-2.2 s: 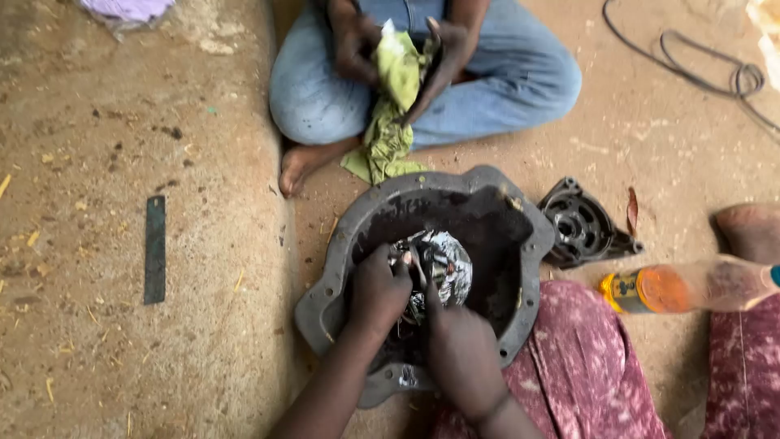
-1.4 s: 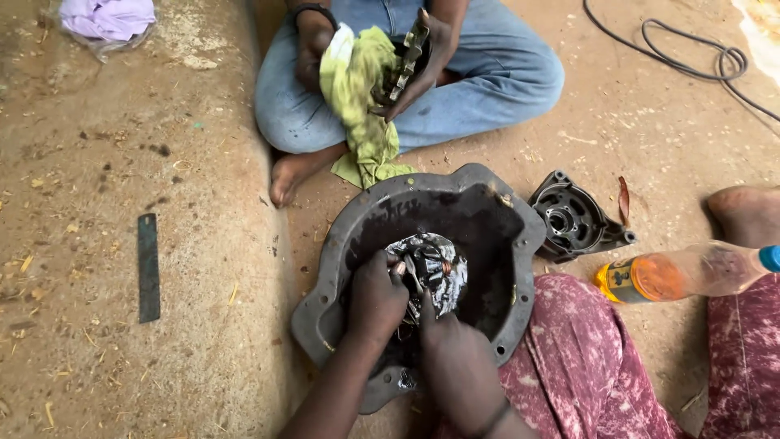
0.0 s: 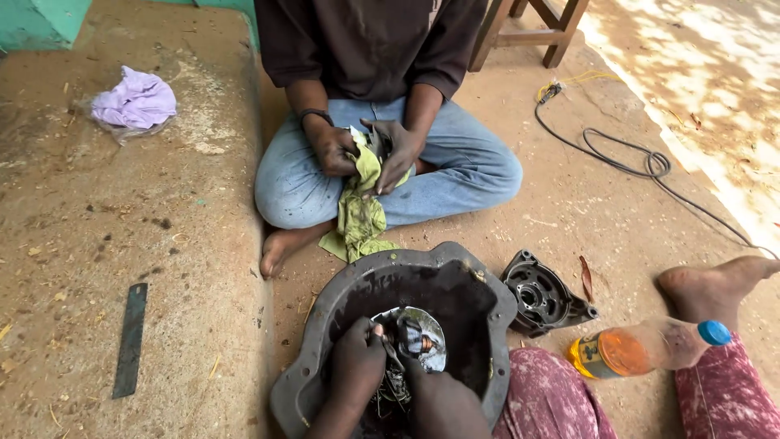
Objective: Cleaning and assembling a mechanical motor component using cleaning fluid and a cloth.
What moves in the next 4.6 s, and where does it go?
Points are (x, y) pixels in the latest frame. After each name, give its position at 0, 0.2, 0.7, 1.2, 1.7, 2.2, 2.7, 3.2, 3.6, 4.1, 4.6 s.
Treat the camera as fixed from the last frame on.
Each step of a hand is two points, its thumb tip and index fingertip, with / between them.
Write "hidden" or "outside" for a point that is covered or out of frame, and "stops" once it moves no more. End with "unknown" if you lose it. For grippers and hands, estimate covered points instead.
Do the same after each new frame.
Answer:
greasy toothbrush: (394, 355) (393, 358) (394, 344) (384, 348) (443, 354) (446, 372) (433, 350) (426, 342) (423, 337) (431, 347) (438, 362)
left hand: (380, 329)/(379, 334) (377, 332)/(374, 322) (362, 311)/(372, 335) (356, 306)/(377, 335) (384, 312)/(384, 331) (415, 355)/(392, 318) (405, 356)/(403, 323) (401, 349)/(402, 322) (411, 347)/(407, 316) (411, 349)/(407, 313) (410, 344)/(393, 318)
right hand: (425, 399)/(416, 377) (415, 403)/(407, 372) (405, 391)/(405, 352) (403, 384)/(398, 355) (436, 383)/(441, 354) (466, 386)/(466, 376) (444, 368)/(440, 351) (449, 370)/(446, 357) (440, 375)/(441, 357) (440, 383)/(443, 371) (455, 375)/(456, 381)

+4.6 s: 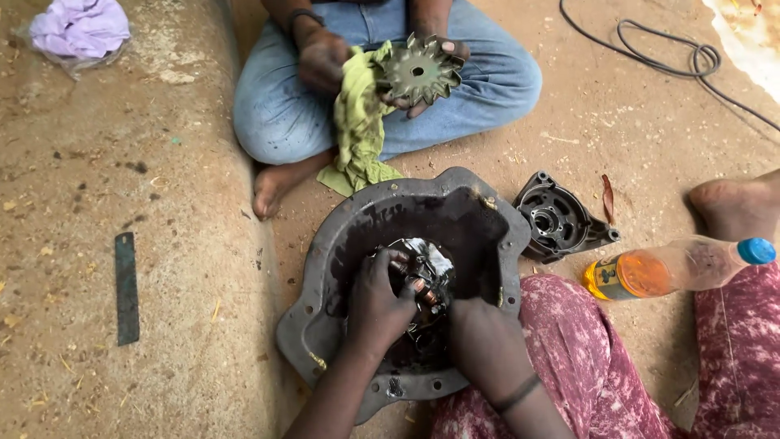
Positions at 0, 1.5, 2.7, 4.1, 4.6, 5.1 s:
greasy toothbrush: (446, 302) (451, 288) (453, 305) (437, 288) (454, 285) (461, 304)
left hand: (416, 284)/(398, 258) (420, 304)/(403, 248) (397, 293)/(396, 250) (404, 290)/(404, 253) (409, 298)/(409, 254) (430, 299)/(411, 264)
right hand: (463, 315)/(465, 321) (456, 297)/(461, 286) (462, 316)/(463, 303) (438, 315)/(442, 294) (478, 314)/(479, 309) (482, 346)/(477, 323)

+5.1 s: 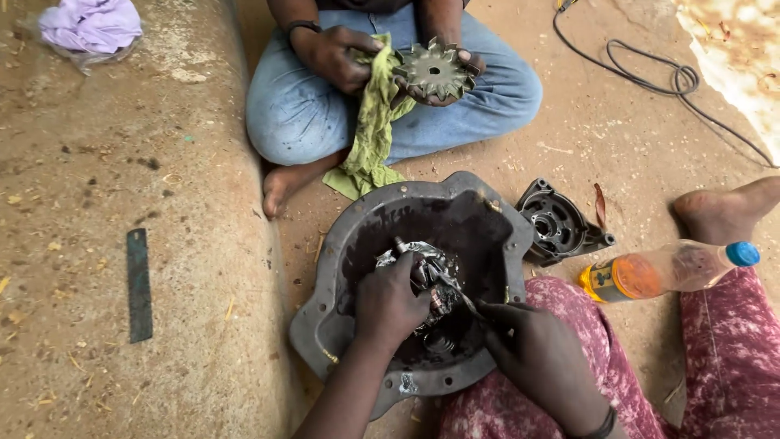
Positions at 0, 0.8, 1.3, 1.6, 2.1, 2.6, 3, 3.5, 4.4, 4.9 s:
greasy toothbrush: (463, 298) (444, 310) (443, 279) (445, 291) (444, 310) (453, 296) (436, 296) (431, 279) (469, 279) (461, 285)
left hand: (431, 295)/(412, 261) (434, 295)/(417, 268) (423, 293)/(419, 257) (416, 297)/(416, 257) (415, 297)/(408, 252) (421, 294)/(414, 258) (427, 298)/(416, 265) (420, 291)/(409, 252) (424, 302)/(417, 257) (428, 279)/(405, 240)
right hand: (484, 337)/(478, 316) (457, 352)/(447, 301) (448, 324)/(451, 295) (451, 343)/(456, 300) (464, 334)/(465, 334) (487, 336)/(470, 301) (465, 345)/(439, 294) (449, 318)/(450, 311) (476, 324)/(469, 309) unknown

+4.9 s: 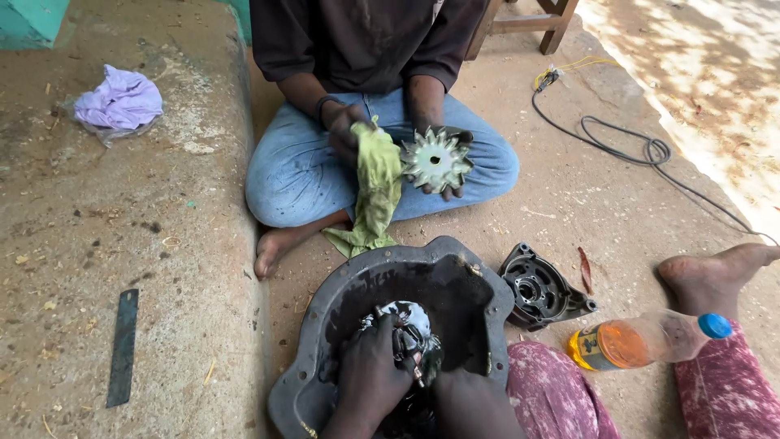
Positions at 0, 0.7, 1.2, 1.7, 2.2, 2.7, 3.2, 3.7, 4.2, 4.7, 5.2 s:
metal rotor with shaft and copper rings: (405, 343) (413, 360) (412, 355) (412, 359) (408, 360) (412, 350) (410, 351) (412, 349) (409, 342) (410, 350) (412, 350)
greasy toothbrush: (449, 366) (435, 376) (430, 369) (428, 373) (442, 373) (439, 374) (427, 356) (422, 363) (451, 352) (447, 372) (429, 360)
left hand: (417, 358)/(394, 317) (420, 382)/(407, 341) (416, 375)/(403, 338) (421, 381)/(403, 344) (416, 385)/(403, 345) (411, 368)/(406, 330) (404, 372)/(408, 334) (416, 367)/(412, 335) (414, 366)/(406, 325) (422, 373)/(403, 336) (419, 362)/(401, 334)

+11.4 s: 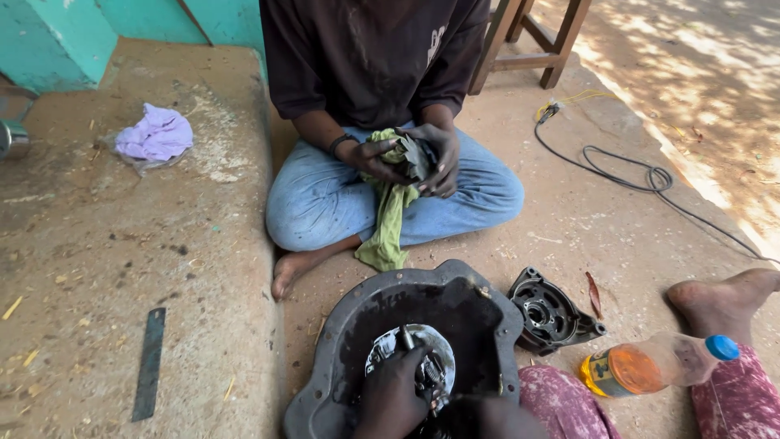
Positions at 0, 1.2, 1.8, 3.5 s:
metal rotor with shaft and copper rings: (422, 368) (418, 374) (415, 370) (408, 358)
greasy toothbrush: hidden (437, 387) (466, 375) hidden
left hand: (435, 393)/(425, 349) (421, 393)/(409, 352) (419, 392)/(418, 353) (420, 381)/(410, 343)
right hand: (466, 429)/(471, 421) (443, 422)/(445, 404) (475, 406)/(480, 396) unknown

